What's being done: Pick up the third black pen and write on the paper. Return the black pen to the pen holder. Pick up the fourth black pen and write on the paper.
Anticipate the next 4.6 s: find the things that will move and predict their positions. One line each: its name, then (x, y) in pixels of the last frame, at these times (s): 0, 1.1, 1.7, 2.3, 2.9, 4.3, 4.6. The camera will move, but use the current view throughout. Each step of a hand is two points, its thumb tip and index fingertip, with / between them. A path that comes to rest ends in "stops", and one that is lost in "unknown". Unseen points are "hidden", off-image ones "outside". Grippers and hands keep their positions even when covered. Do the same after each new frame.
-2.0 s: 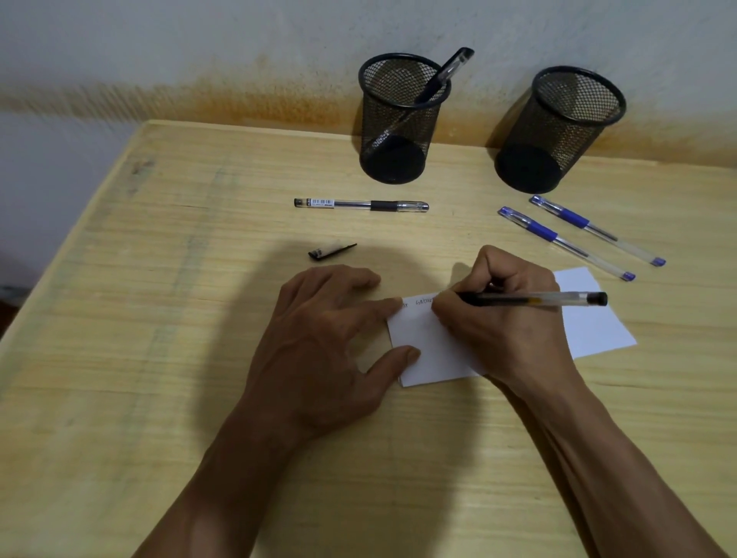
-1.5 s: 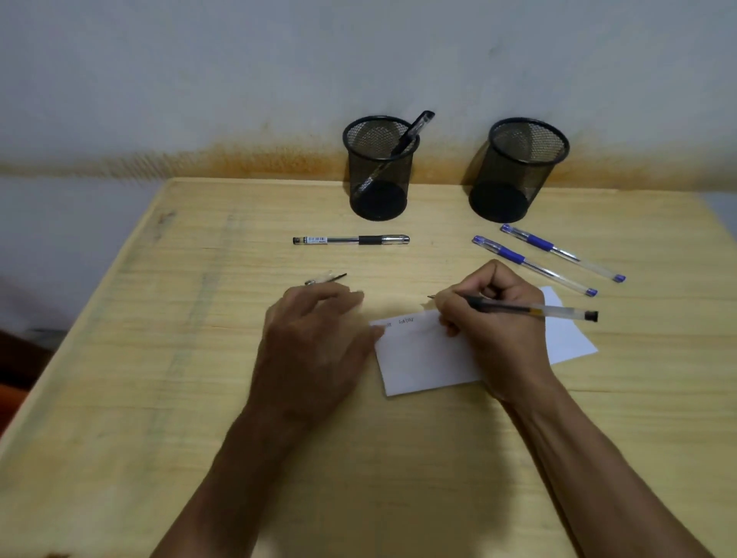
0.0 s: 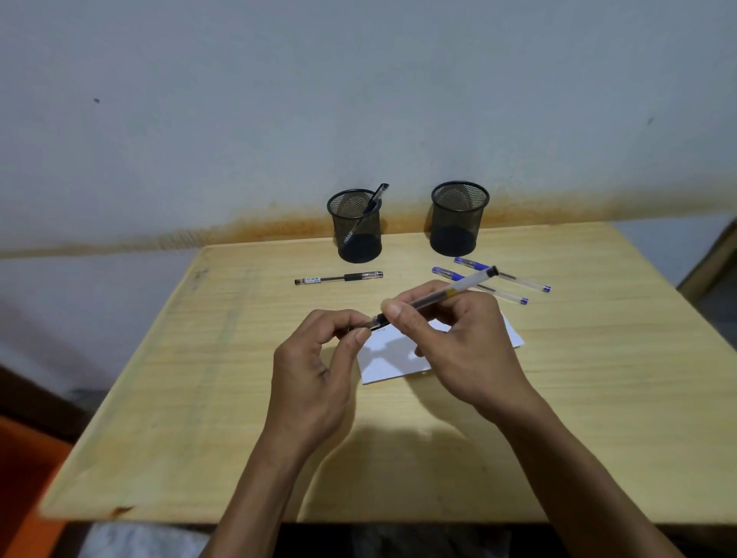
black gel pen: (431, 299) (397, 289) (381, 189) (362, 209) stops
black pen cap: (362, 328) (391, 281) (406, 165) (376, 184) stops
black gel pen with white label: (339, 278) (339, 278) (339, 278) (339, 278) (344, 276) (542, 257) (491, 280)
black pen cap: (372, 275) (372, 275) (372, 275) (372, 275) hidden (330, 336) (320, 300)
left hand: (358, 328)/(369, 320) (374, 290)/(367, 268) (360, 208)/(326, 190) (358, 212)/(327, 192) (353, 211)/(322, 193) (320, 342)/(326, 339) (310, 302)/(316, 300)
right hand: (387, 302)/(388, 310) (386, 289)/(391, 283) (391, 164)/(395, 174) (372, 187)/(381, 196) (354, 266)/(354, 273) (509, 252)/(504, 258) (460, 284)/(454, 295)

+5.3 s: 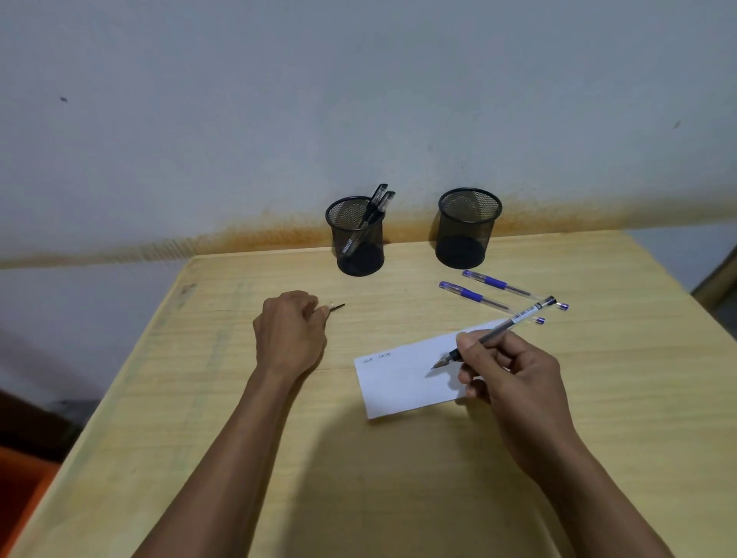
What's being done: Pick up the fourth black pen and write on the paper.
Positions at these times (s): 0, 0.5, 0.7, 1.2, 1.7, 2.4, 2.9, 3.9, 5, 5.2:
black gel pen with white label: (495, 333) (482, 330) (459, 324) (453, 344) (454, 346) (455, 344) (459, 345) (487, 333) (469, 327) (466, 340)
black pen cap: (333, 308) (327, 309) (327, 309) (327, 309) (327, 309) (327, 309) (327, 309) (327, 309) (367, 333) (367, 360)
left hand: (321, 307)/(313, 316) (385, 387)/(369, 356) (386, 397)/(371, 362) (383, 391)/(377, 355) (382, 393)/(376, 357) (383, 393)/(375, 357) (383, 392)/(375, 357) (383, 392)/(375, 357) (356, 339)/(362, 338) (347, 368)/(361, 358)
right hand: (462, 336)/(456, 344) (420, 350)/(431, 337) (409, 344)/(414, 333) (403, 351)/(414, 352) (404, 353)/(419, 358) (408, 354)/(420, 358) (409, 354)/(423, 358) (431, 335)/(437, 337) (424, 324)/(426, 308) (416, 334)/(421, 339)

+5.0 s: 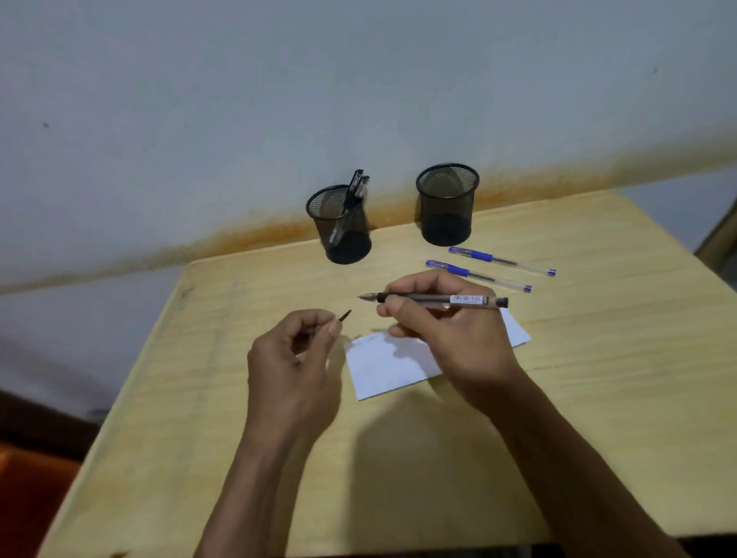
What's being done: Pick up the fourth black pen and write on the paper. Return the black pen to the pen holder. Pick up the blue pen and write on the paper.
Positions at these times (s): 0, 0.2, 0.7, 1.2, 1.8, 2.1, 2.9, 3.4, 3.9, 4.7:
black gel pen with white label: (434, 300) (425, 310) (414, 328) (411, 315) (377, 335) (381, 284) (349, 196) (344, 205) stops
black pen cap: (342, 318) (341, 344) (341, 362) (342, 349) (344, 340) (376, 260) (366, 169) (358, 178) stops
left hand: (332, 324)/(337, 322) (324, 352)/(335, 341) (338, 367)/(345, 355) (341, 355)/(344, 346) (335, 343)/(341, 335) (337, 290)/(329, 277) (338, 211)/(303, 192) (339, 211)/(311, 193) (340, 210)/(313, 195) (442, 261)/(443, 243)
right hand: (391, 302)/(392, 287) (376, 311)/(384, 316) (359, 338)/(366, 342) (374, 314)/(376, 333) (354, 333)/(344, 327) (375, 271)/(380, 264) (361, 171)/(368, 179) (352, 185)/(363, 188) (374, 186)/(382, 186) (503, 266)/(497, 267)

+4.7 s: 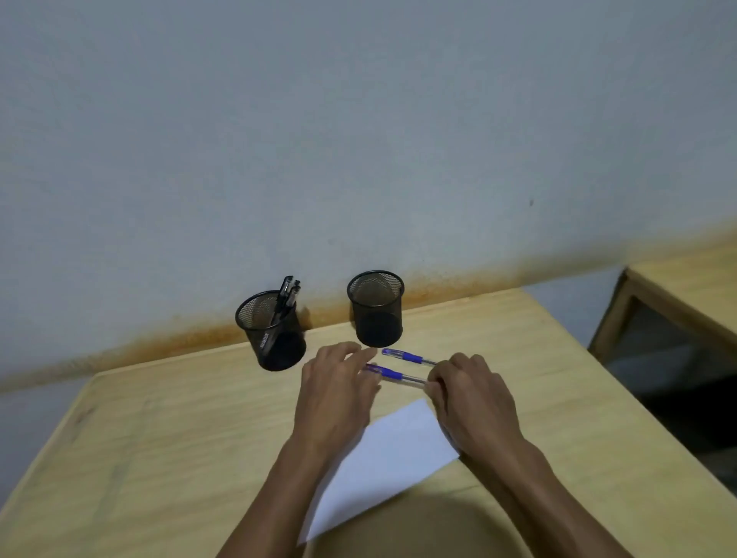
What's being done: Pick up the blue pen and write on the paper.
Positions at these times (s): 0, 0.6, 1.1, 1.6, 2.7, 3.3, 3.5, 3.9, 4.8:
blue gel pen: (417, 381) (424, 421) (439, 365) (415, 401) (372, 436) (376, 435) (369, 435) (379, 437) (379, 436)
blue pen cap: (373, 368) (360, 460) (243, 472) (275, 415) (251, 417) stops
left hand: (375, 371)/(376, 350) (372, 452)/(382, 452) (227, 487)/(215, 518) (258, 414)/(266, 424) (319, 493)/(311, 457) (313, 487)/(306, 451) (313, 490)/(306, 455) stops
right hand: (433, 373)/(428, 373) (399, 418)/(393, 418) (424, 352)/(421, 369) (404, 395)/(404, 411) (341, 449)/(349, 444) (340, 442)/(354, 446) (335, 445)/(352, 449) (346, 447)/(360, 451) (347, 444)/(362, 449)

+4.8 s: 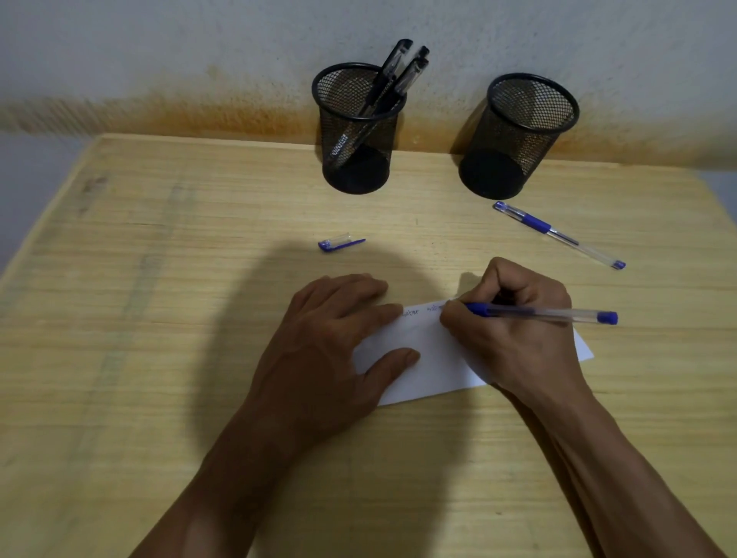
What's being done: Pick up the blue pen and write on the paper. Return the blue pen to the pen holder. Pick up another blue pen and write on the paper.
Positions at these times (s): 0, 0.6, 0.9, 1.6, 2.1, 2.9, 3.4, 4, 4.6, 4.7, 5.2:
blue gel pen: (532, 313) (558, 301) (562, 302) (525, 287) (624, 245) (596, 277) (529, 283) (604, 64) (536, 126) stops
blue pen cap: (341, 244) (341, 244) (341, 244) (367, 252) (477, 280) (550, 354) (557, 291) outside (594, 94) stops
left hand: (409, 351)/(392, 310) (408, 350)/(392, 307) (407, 348)/(392, 305) (329, 260)/(335, 272) (417, 291)/(435, 308) (471, 331)/(493, 341) (534, 290)/(554, 273) (575, 108)/(502, 55) (568, 112)/(521, 76) (567, 112)/(519, 78) (546, 163)/(531, 105)
right hand: (450, 306)/(473, 317) (473, 296)/(485, 303) (477, 288)/(495, 296) (482, 276)/(492, 272) (632, 256)/(590, 251) (619, 312)/(567, 301) (530, 299)/(553, 280) outside/(662, 25) (635, 84)/(635, 104) (602, 146)/(605, 156) (554, 219)/(549, 229)

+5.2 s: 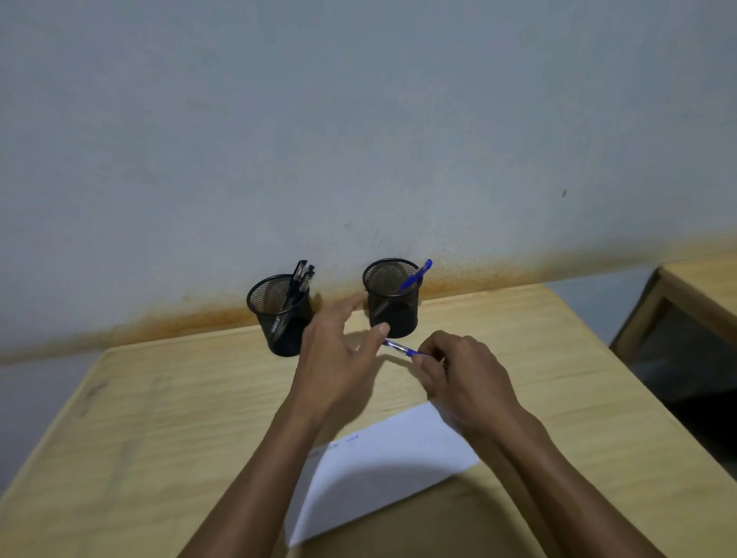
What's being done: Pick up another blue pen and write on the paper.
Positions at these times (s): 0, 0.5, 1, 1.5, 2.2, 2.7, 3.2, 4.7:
blue gel pen: (424, 358) (393, 399) (389, 391) (439, 370) (447, 381) (421, 421) (430, 430) (439, 431)
blue pen cap: (395, 345) (332, 426) (333, 433) (274, 406) (291, 398) stops
left hand: (385, 325)/(369, 292) (334, 429)/(342, 419) (323, 451)/(331, 445) (260, 423)/(251, 450) (313, 441)/(309, 412) (335, 490)/(331, 452) stops
right hand: (419, 353)/(422, 360) (402, 410)/(405, 387) (358, 395)/(353, 414) (409, 372)/(403, 390) (416, 385)/(410, 397) (373, 442)/(378, 439) (373, 434)/(384, 440) (380, 435)/(389, 442)

